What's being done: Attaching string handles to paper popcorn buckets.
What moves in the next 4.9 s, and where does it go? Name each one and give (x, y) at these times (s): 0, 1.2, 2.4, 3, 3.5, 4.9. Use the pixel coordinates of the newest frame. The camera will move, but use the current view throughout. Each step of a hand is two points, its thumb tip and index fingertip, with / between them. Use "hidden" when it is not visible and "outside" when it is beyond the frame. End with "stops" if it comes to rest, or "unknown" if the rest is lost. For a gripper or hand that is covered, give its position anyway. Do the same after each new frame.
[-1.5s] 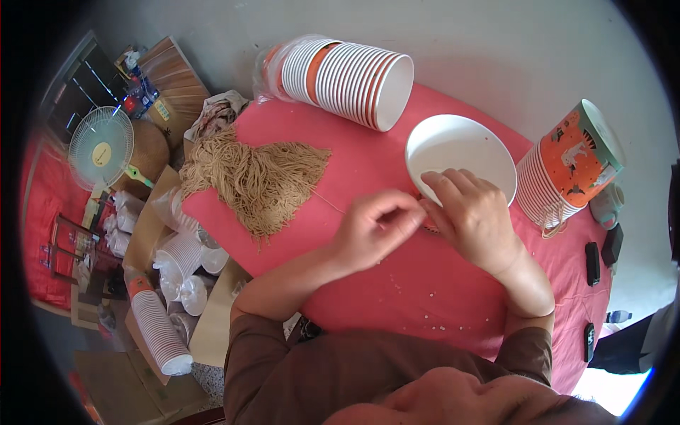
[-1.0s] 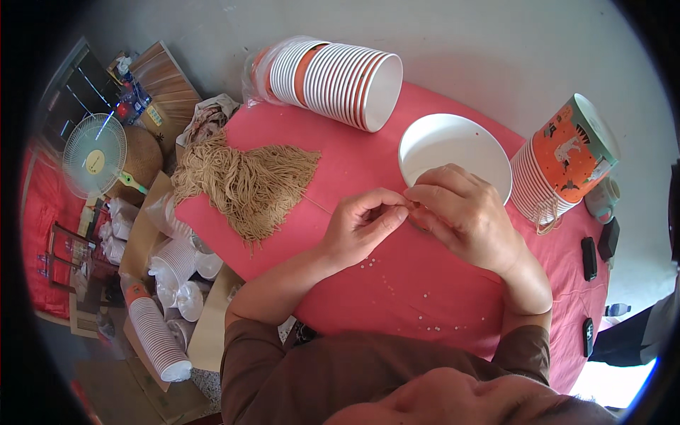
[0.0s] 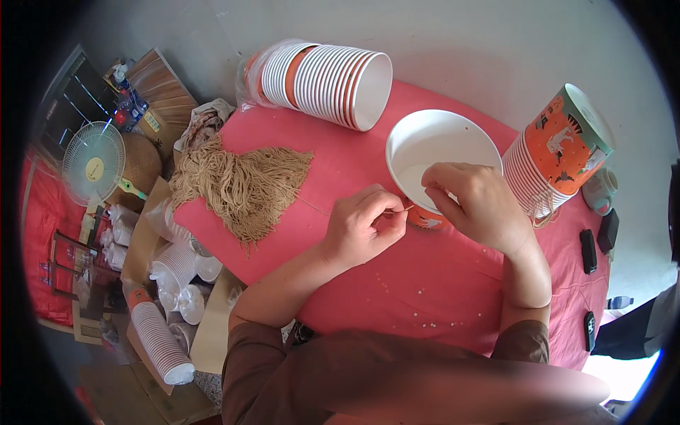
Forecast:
piece of tan string: (404, 209) (427, 182) (457, 214) (452, 219) (450, 217) (414, 227)
left hand: (400, 212)/(396, 210) (401, 212)/(393, 197) (379, 209)/(391, 198) (379, 203)/(382, 197) (353, 210)/(358, 201) (388, 170)/(396, 175)
right hand: (435, 190)/(435, 186) (460, 160)/(460, 157) (474, 218)/(471, 198) (458, 223)/(466, 221) (460, 220)/(465, 218) (421, 194)/(422, 180)

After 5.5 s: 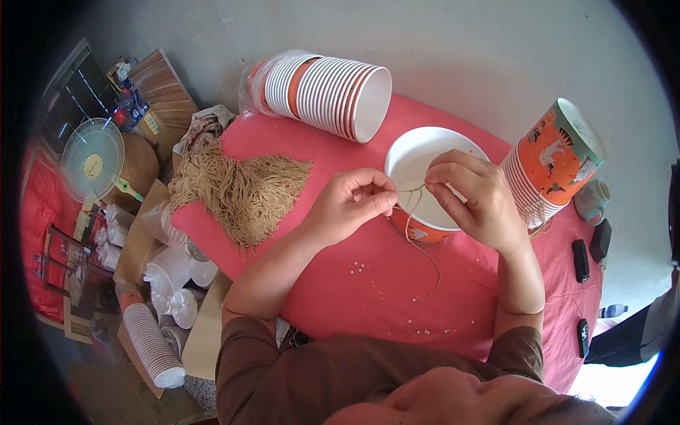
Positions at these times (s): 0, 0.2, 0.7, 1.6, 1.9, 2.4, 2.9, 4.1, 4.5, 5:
piece of tan string: (408, 231) (405, 234) (399, 237) (401, 239) (401, 238) (401, 240) (406, 242) (422, 234) stops
left hand: (393, 198)/(397, 196) (390, 198)/(396, 197) (399, 205)/(403, 201) (399, 207)/(401, 202) (402, 208)/(401, 204) (401, 211)/(398, 206) (391, 196)/(393, 194) (394, 195)/(396, 188) stops
right hand: (434, 191)/(436, 180) (423, 202)/(425, 191) (414, 206)/(417, 196) (411, 204)/(413, 209) (410, 204)/(416, 214) (406, 204)/(423, 223) (396, 216)/(405, 200) (419, 195)/(423, 191) (429, 192)/(432, 184) (422, 204)/(425, 190)

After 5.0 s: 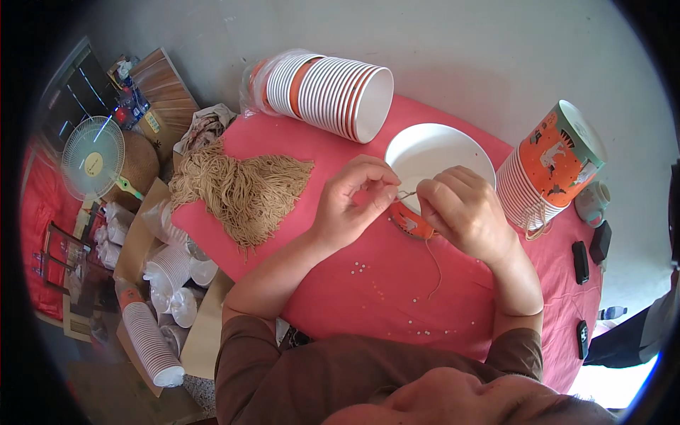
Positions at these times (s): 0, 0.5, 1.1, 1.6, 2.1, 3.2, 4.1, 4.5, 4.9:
orange paper popcorn bucket with white interior: (438, 177) (438, 178) (434, 179) (435, 173) (415, 181) (417, 177) stops
piece of tan string: (428, 236) (435, 237) (456, 162) (453, 191) (450, 194) (442, 170) (405, 170) (413, 170) (414, 168)
left hand: (396, 190)/(396, 183) (396, 199)/(394, 191) (387, 188)/(388, 179) (409, 213)/(411, 191) (349, 143)/(348, 129) (386, 205)/(390, 208) (395, 211)/(402, 207) (398, 214)/(399, 214) (401, 222)/(399, 209)
right hand: (424, 205)/(428, 191) (425, 212)/(419, 193) (472, 167)/(477, 158) (468, 198)/(466, 181) (477, 228)/(466, 217) (480, 148)/(478, 125) (422, 210)/(419, 203) (421, 211)/(417, 204) (430, 208)/(430, 201)

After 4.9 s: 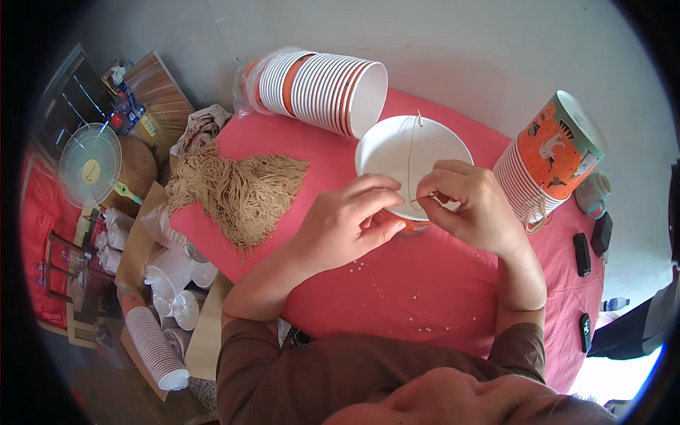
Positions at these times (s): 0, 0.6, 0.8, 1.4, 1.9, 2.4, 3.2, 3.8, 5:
orange paper popcorn bucket with white interior: (413, 172) (437, 146) (439, 146) (429, 160) (429, 162) (430, 162) (433, 169) stops
piece of tan string: (409, 165) (433, 135) (432, 156) (418, 157) (432, 155) (433, 156) (415, 199) (426, 196) (418, 185)
left hand: (398, 220)/(396, 207) (387, 213)/(396, 204) (387, 215)/(400, 204) (391, 205)/(392, 188) (387, 194)/(379, 188) (402, 208)/(394, 202) (328, 147)/(340, 146) (403, 170)/(403, 174) (405, 191)/(410, 190)
right hand: (427, 205)/(427, 198) (429, 214)/(432, 207) (428, 215)/(431, 208) (415, 215)/(410, 205) (413, 209)/(404, 198) (413, 206)/(407, 196) (435, 193)/(430, 185) (441, 188)/(435, 183) (436, 183)/(435, 176)

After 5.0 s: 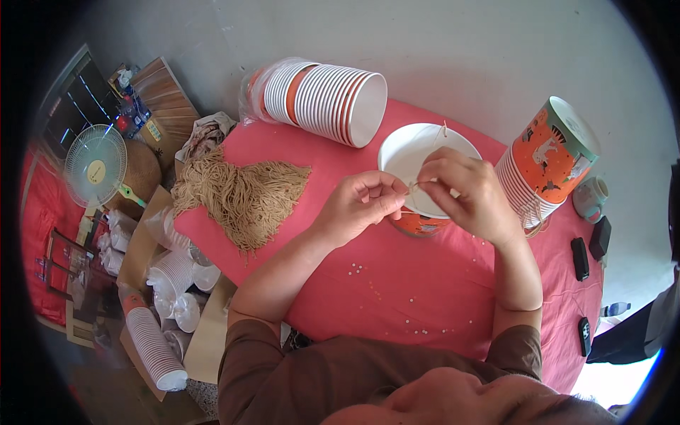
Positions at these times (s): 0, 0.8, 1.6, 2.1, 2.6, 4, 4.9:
piece of tan string: (411, 189) (413, 198) (408, 199) (410, 206) (408, 207) (404, 189) (410, 192)
left hand: (400, 195)/(404, 195) (397, 202)/(403, 198) (401, 206)/(396, 202) (400, 206)/(400, 201) (399, 208)/(397, 202) (387, 188)/(393, 189) (389, 189)/(388, 188)
right hand: (428, 188)/(427, 180) (420, 195)/(420, 189) (413, 202)/(414, 198) (412, 201)/(411, 204) (406, 206)/(418, 201) (409, 193)/(410, 186) (427, 198)/(425, 192)

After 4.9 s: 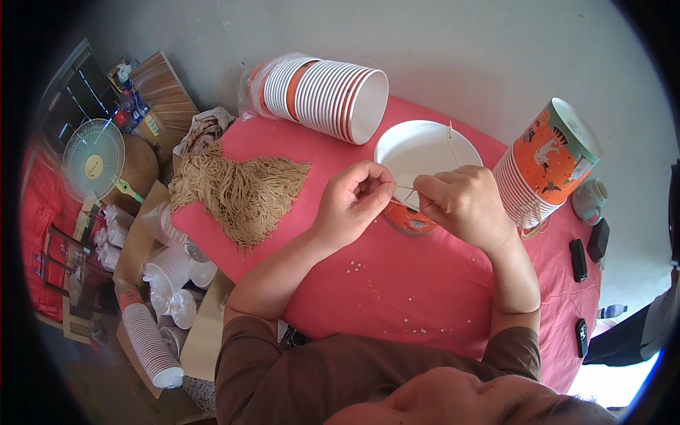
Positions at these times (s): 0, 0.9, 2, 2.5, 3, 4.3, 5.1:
orange paper popcorn bucket with white interior: (426, 174) (427, 172) (426, 177) (426, 177) (426, 178) (468, 104) (568, 134)
piece of tan string: (412, 190) (458, 163) (466, 159) (468, 153) (466, 149) hidden (547, 177)
left hand: (391, 187)/(390, 185) (401, 202)/(399, 192) (396, 202)/(392, 198) (399, 205)/(397, 201) (386, 205)/(386, 184) (355, 164)/(352, 151) (354, 163)/(354, 153)
right hand: (429, 197)/(428, 190) (421, 211)/(423, 198) (480, 162)/(485, 162) (492, 149)/(496, 151) (484, 151)/(489, 150) (514, 62)/(510, 52) (608, 110)/(598, 105)

